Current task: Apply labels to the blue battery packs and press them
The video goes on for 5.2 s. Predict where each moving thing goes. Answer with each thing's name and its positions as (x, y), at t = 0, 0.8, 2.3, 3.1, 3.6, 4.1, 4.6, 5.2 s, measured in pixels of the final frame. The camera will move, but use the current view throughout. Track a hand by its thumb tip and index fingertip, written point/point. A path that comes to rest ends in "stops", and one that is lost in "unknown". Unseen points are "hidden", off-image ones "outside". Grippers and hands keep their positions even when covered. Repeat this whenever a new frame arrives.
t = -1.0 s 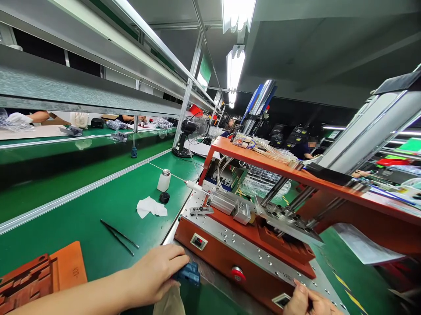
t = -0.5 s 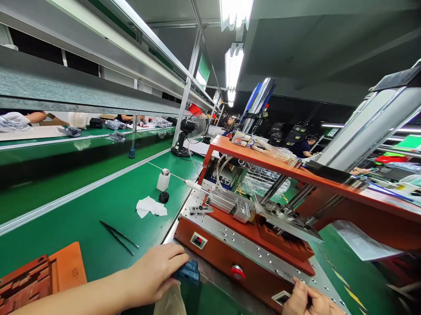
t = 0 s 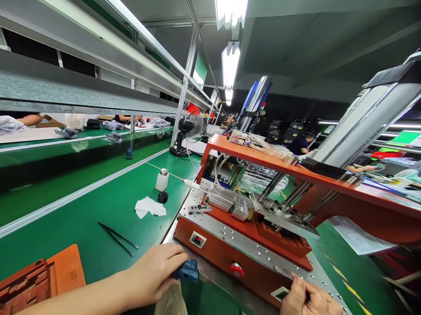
blue battery pack: (187, 270) (187, 268) (256, 235) (284, 229) (284, 229) hidden hidden hidden
blue battery pack: hidden hidden (281, 224) (380, 313) outside outside hidden hidden
left hand: (175, 280)/(192, 263) (175, 279)/(190, 262) (262, 245)/(256, 226) (272, 226)/(265, 206) (191, 203)/(187, 207) (105, 300)/(111, 283) outside unknown
right hand: (296, 280)/(295, 284) (296, 279)/(294, 283) (283, 230)/(281, 221) outside/(360, 310) unknown

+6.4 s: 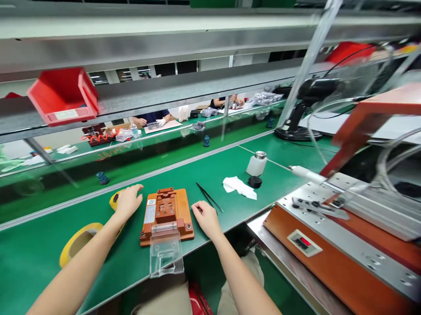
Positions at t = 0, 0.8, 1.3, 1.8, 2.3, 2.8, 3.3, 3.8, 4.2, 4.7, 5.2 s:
left hand: (141, 194)/(144, 188) (163, 183)/(164, 184) stops
right hand: (195, 206)/(193, 212) (181, 182)/(180, 184) (182, 185)/(181, 188) stops

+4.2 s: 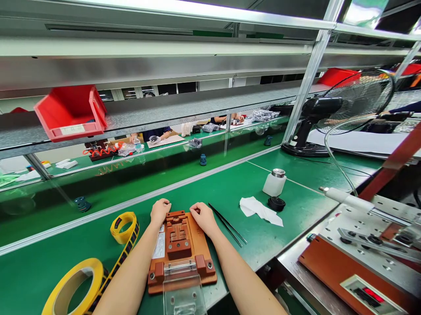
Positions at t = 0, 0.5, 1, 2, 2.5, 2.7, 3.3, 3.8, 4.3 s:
blue battery pack: (203, 159) (203, 159) (203, 159) (203, 159) (203, 159) (203, 159) (187, 157) (180, 162) (159, 184)
left hand: (171, 204)/(169, 204) (171, 203)/(169, 205) (171, 204)/(169, 204) (171, 203)/(169, 204) (170, 205)/(169, 205) (170, 205)/(170, 205) (170, 206)/(171, 206) (168, 198)/(168, 197) (167, 191)/(175, 193)
right hand: (193, 209)/(191, 212) (193, 209)/(191, 212) (193, 210)/(191, 213) (193, 210)/(191, 212) (193, 211)/(191, 213) (193, 208)/(191, 211) (193, 165)/(193, 160) (185, 166)/(186, 166) (171, 197)/(168, 181)

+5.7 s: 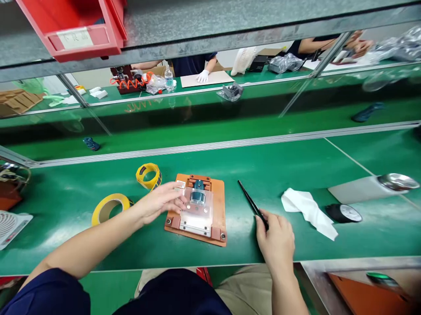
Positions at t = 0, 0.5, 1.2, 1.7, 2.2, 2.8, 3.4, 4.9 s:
black tweezers: (253, 205) (264, 190) (176, 167) (187, 167) (225, 171) (224, 173) (223, 171) (255, 204)
yellow roll of labels: (111, 211) (118, 217) (114, 220) (114, 217) (111, 212) stops
clear hinged jig cover: (197, 208) (199, 212) (199, 212) (199, 212) (199, 212) (199, 212) (199, 212) (195, 255)
left hand: (182, 189)/(183, 187) (155, 173)/(155, 168) (141, 192)/(139, 188) (151, 179)/(151, 185) (163, 180)/(157, 172) (191, 235)/(198, 222) (198, 234)/(202, 206) (195, 264)/(201, 259)
right hand: (258, 217)/(259, 212) (261, 205)/(258, 199) (161, 176)/(166, 171) (170, 176)/(173, 174) (209, 180)/(212, 180) (209, 182)/(211, 182) (209, 182)/(210, 182) (208, 202)/(199, 195)

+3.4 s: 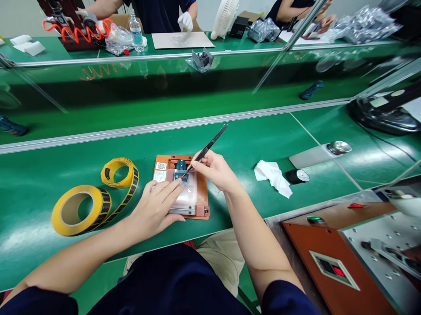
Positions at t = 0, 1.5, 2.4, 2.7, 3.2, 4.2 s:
blue battery pack: (181, 171) (181, 173) (179, 169) (186, 172) (197, 183) (219, 182)
black tweezers: (207, 149) (237, 178) stops
clear hinged jig cover: (183, 192) (181, 234) (176, 238) stops
left hand: (182, 215)/(186, 187) (181, 243)/(187, 238) (169, 194)/(170, 180) (187, 164)/(187, 148) (201, 167)/(201, 161) (216, 178)/(210, 165)
right hand: (191, 162)/(193, 162) (191, 181)/(181, 176) (174, 185)/(184, 171) (189, 189)/(192, 176) (213, 172)/(193, 186) (212, 203)/(229, 178)

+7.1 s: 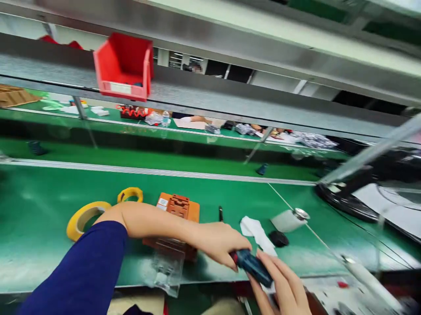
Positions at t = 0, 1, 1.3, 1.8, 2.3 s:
blue battery pack: (253, 266) (136, 153) (140, 154) stops
black tweezers: (220, 214) (218, 216) (219, 215) (224, 220) (226, 222)
yellow roll of labels: (89, 220) (89, 220) (97, 219) (106, 215) (107, 214)
left hand: (238, 274)/(242, 258) (138, 160)/(134, 152) (135, 198)/(141, 190) (143, 186)/(151, 177) (179, 198)/(179, 191)
right hand: (242, 264)/(249, 240) (218, 228)/(223, 225) stops

